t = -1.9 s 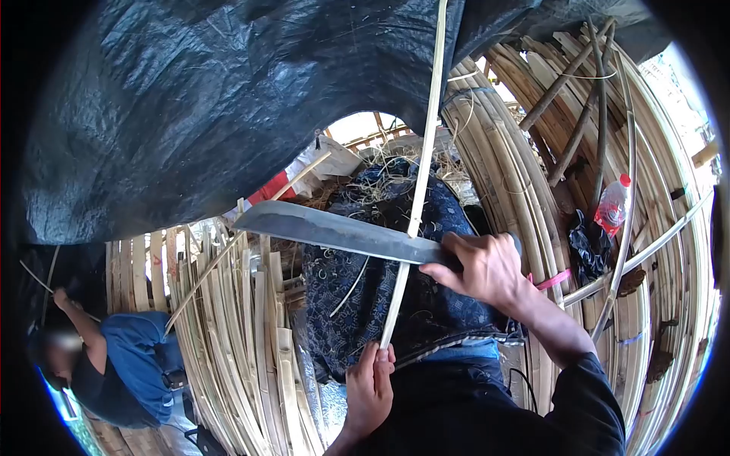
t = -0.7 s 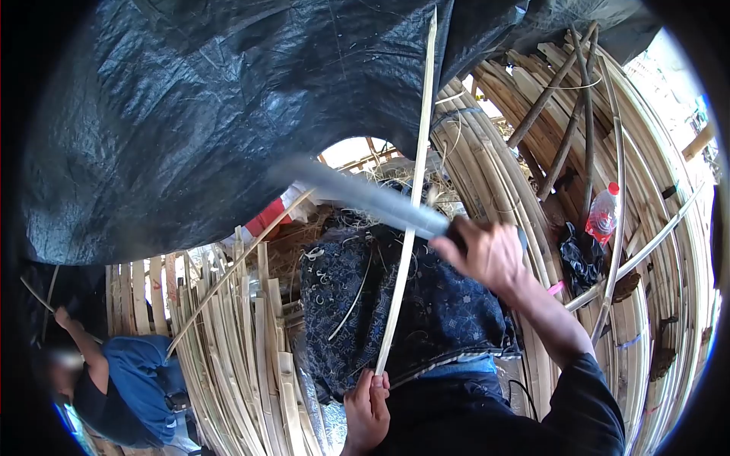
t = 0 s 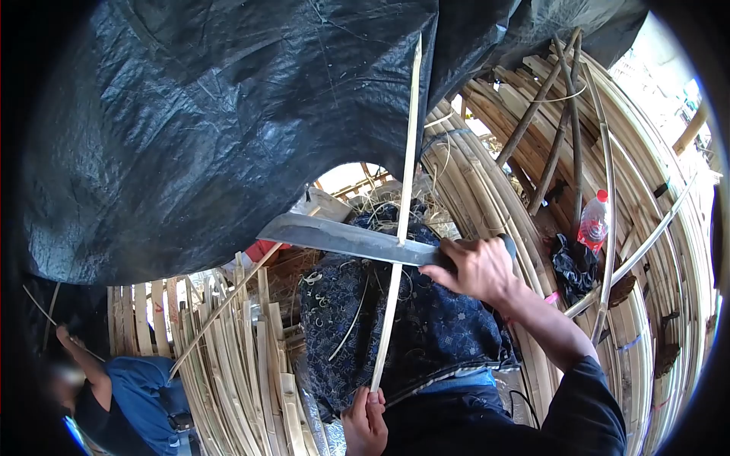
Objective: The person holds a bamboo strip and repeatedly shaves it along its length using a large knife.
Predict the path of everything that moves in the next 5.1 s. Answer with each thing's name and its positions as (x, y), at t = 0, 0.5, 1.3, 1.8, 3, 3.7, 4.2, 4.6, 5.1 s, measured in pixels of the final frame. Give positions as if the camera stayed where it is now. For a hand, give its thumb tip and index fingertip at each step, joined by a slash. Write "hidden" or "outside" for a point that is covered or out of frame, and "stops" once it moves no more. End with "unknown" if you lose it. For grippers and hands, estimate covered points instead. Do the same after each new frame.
large knife with dark handle: (382, 247) (368, 294) (371, 227) (351, 222) (309, 304) (318, 324) (353, 132) (510, 153) (444, 137)
pointed bamboo strip: (403, 228) (395, 222) (388, 213) (394, 170) (369, 158) (330, 182) (366, 225) (338, 250) (355, 232)
left hand: (372, 397)/(376, 395) (361, 404)/(367, 404) (354, 417)/(349, 403) (342, 388)/(345, 391) (347, 331)/(355, 330) (341, 360)/(352, 366) (356, 391)/(366, 395) (337, 380)/(354, 389) (345, 376)/(366, 390)
right hand: (420, 278)/(452, 264) (416, 303)/(445, 276) (430, 259)/(459, 229) (404, 302)/(395, 259) (362, 323)/(386, 279) (364, 316)/(399, 274) (404, 186)/(438, 185) (522, 166)/(488, 201) (431, 196)/(414, 202)

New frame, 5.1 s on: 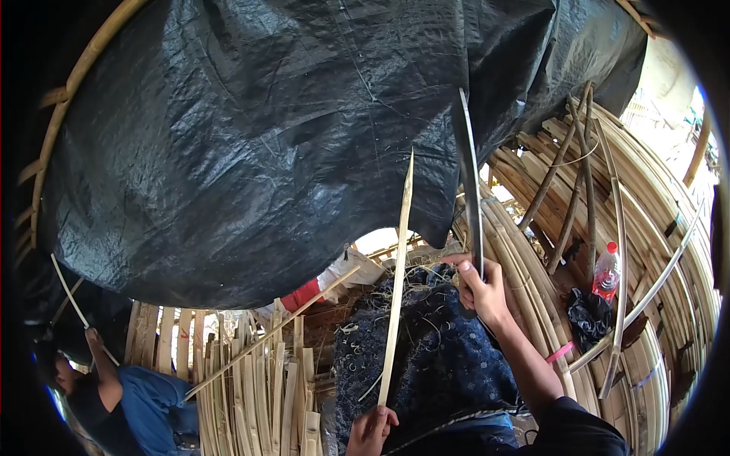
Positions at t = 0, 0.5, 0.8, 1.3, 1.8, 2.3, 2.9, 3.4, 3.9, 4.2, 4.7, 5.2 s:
large knife with dark handle: (473, 211) (441, 234) (448, 242) (370, 347) (367, 352) (385, 303) (382, 340) (415, 264) (411, 285) (389, 326) (399, 337) (426, 257)
pointed bamboo strip: (398, 287) (416, 285) (419, 288) (402, 281) (394, 287) (409, 296) (399, 304) (409, 321) (406, 314) (408, 304) (411, 315) (424, 322)
left hand: (379, 408)/(395, 422) (391, 407)/(400, 424) (394, 410)/(405, 427) (387, 407)/(392, 425) (383, 413)/(394, 432) (384, 423)/(390, 430) (382, 428)/(386, 434) (380, 444)/(384, 448) (383, 448)/(382, 438) (382, 445)/(377, 446) (376, 440)/(373, 438) (384, 446)/(378, 445)
right hand: (462, 259)/(448, 264) (421, 305)/(417, 305) (417, 311)/(417, 313) (407, 366)/(436, 345) (409, 367)/(440, 345) (423, 334)/(453, 319) (422, 345)/(451, 323) (444, 299)/(471, 286) (448, 319)/(468, 296) (435, 348)/(457, 323) (435, 342)/(464, 321) (457, 291)/(482, 278)

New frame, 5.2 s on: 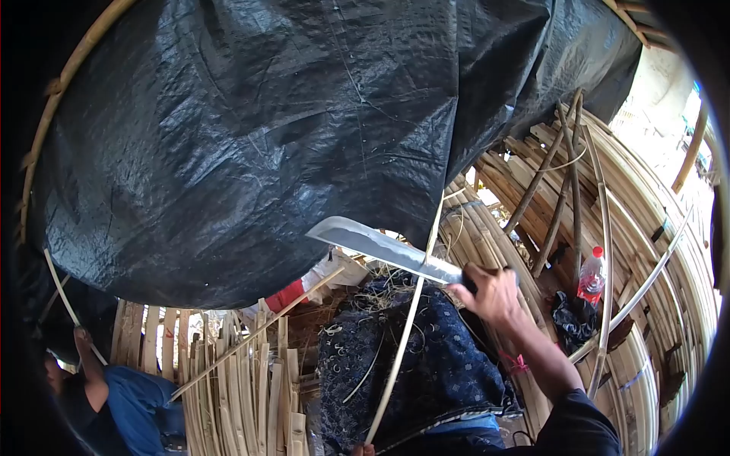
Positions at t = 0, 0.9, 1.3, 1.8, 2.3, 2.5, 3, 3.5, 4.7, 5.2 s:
large knife with dark handle: (411, 259) (439, 229) (358, 394) (362, 403) (359, 397) (362, 395) (419, 247) (352, 400) (364, 360) (352, 393)
pointed bamboo strip: (408, 324) (396, 328) (378, 296) (380, 306) (368, 303) (373, 295) (364, 332) (375, 304) (376, 316) (373, 303)
left hand: (370, 447)/(364, 446) (365, 441)/(374, 455) (368, 420)/(375, 440) (367, 423)/(376, 444) (368, 416)/(374, 436) (371, 412)/(374, 435) (364, 439)/outside (375, 409)/(382, 426) (374, 416)/(378, 425) (369, 402)/(372, 406)
right hand: (442, 293)/(467, 281) (457, 282)/(455, 310) (392, 392)/(414, 366) (397, 400)/(416, 374) (395, 396)/(417, 374) (395, 393)/(417, 366) (430, 282)/(450, 292) (386, 397)/(409, 376) (392, 375)/(414, 359) (383, 398)/(400, 374)

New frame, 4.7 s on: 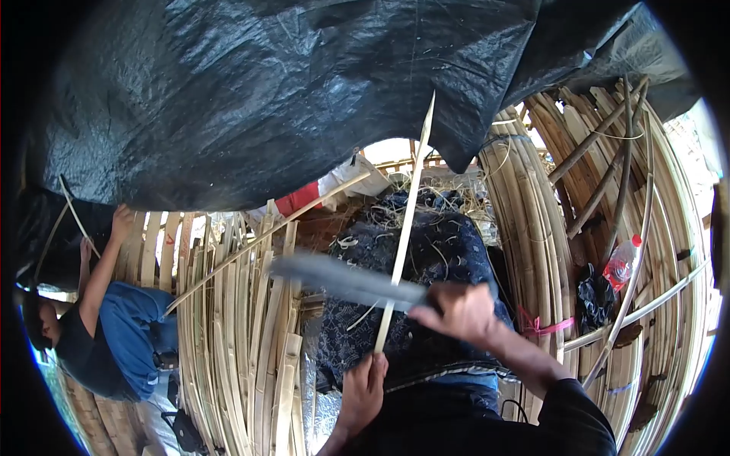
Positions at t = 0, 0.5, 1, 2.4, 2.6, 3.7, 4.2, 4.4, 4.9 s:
large knife with dark handle: (382, 290) (362, 327) (368, 327) (420, 219) (415, 212) (491, 159) (390, 156) (330, 289) (342, 291)
pointed bamboo strip: (404, 237) (405, 222) (402, 220) (390, 265) (378, 269) (408, 277) (395, 260) (372, 261) (365, 265)
left hand: (381, 358)/(383, 368) (379, 341)/(381, 346) (378, 337)/(377, 341) (359, 389)/(356, 388) (350, 387)/(352, 385) (359, 403)/(368, 399) (379, 329)/(391, 348) (364, 338)/(372, 357) (354, 341)/(362, 356)
right hand: (412, 314)/(439, 298) (396, 340)/(421, 313) (399, 335)/(428, 313) (441, 249)/(468, 240) (438, 243)/(465, 230) (452, 205)/(450, 218) (407, 259)/(397, 240) (371, 306)/(395, 263) (377, 300)/(423, 271)

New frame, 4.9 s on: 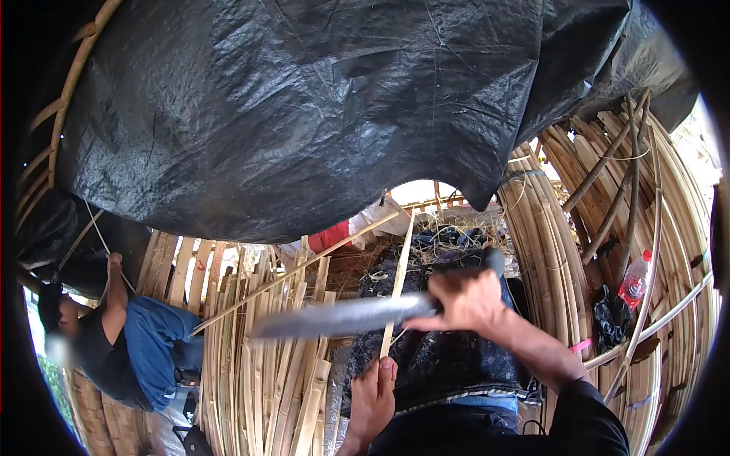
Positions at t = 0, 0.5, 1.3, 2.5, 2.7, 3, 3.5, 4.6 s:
large knife with dark handle: (376, 311) (377, 299) (371, 322) (375, 309) (388, 243) (449, 136) (499, 181) (379, 315)
pointed bamboo strip: (397, 291) (401, 287) (409, 286) (406, 281) (408, 290) (412, 306) (421, 300) (423, 293)
left hand: (386, 357)/(391, 373) (389, 355)/(395, 372) (396, 356)/(400, 375) (399, 354)/(403, 376) (398, 356)/(404, 380) (395, 378)/(402, 395) (405, 365)/(412, 392) (411, 365)/(408, 365)
right hand: (407, 319)/(448, 294) (406, 306)/(444, 282) (405, 319)/(442, 296) (413, 307)/(446, 284) (421, 278)/(455, 265) (476, 180)/(490, 196) (509, 234)/(484, 270) (418, 321)/(449, 299)

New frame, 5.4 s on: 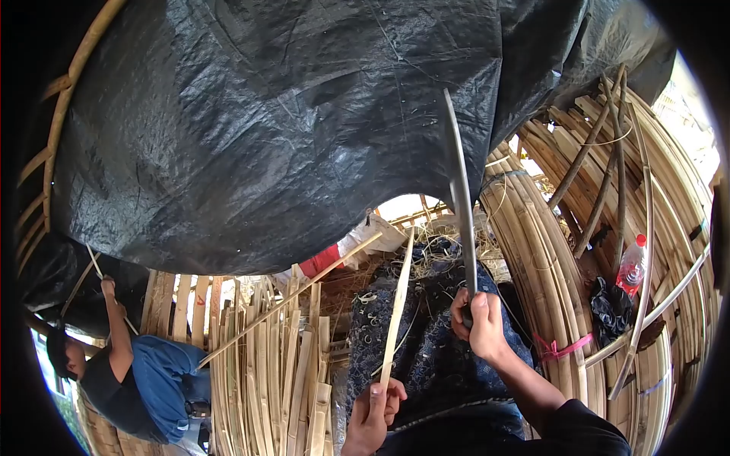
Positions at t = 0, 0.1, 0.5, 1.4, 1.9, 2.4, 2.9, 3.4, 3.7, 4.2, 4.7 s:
large knife with dark handle: (464, 217) (466, 210) (364, 307) (500, 198) (494, 177) (451, 163) (326, 278) (413, 166) (340, 294) (385, 301) (470, 189)
pointed bamboo strip: (396, 313) (402, 315) (420, 312) (399, 316) (410, 325) (410, 330) (403, 330) (389, 348) (404, 340) (407, 346) (397, 349)
left hand: (377, 380)/(397, 403) (380, 378)/(400, 400) (399, 385)/(406, 407) (381, 387)/(399, 418) (390, 393)/(427, 402) (392, 392)/(423, 383) (402, 326)/(419, 351) (386, 349)/(402, 378) (401, 341)/(416, 371) (401, 352)/(411, 378) (396, 354)/(416, 373)
right hand: (473, 294)/(459, 321) (476, 284)/(463, 319) (422, 334)/(438, 314) (499, 251)/(475, 276) (455, 261)/(438, 258) (421, 255)/(422, 261) (404, 316)/(415, 280) (444, 223)/(445, 253) (417, 317)/(422, 282) (424, 295)/(429, 271) (460, 248)/(444, 267)

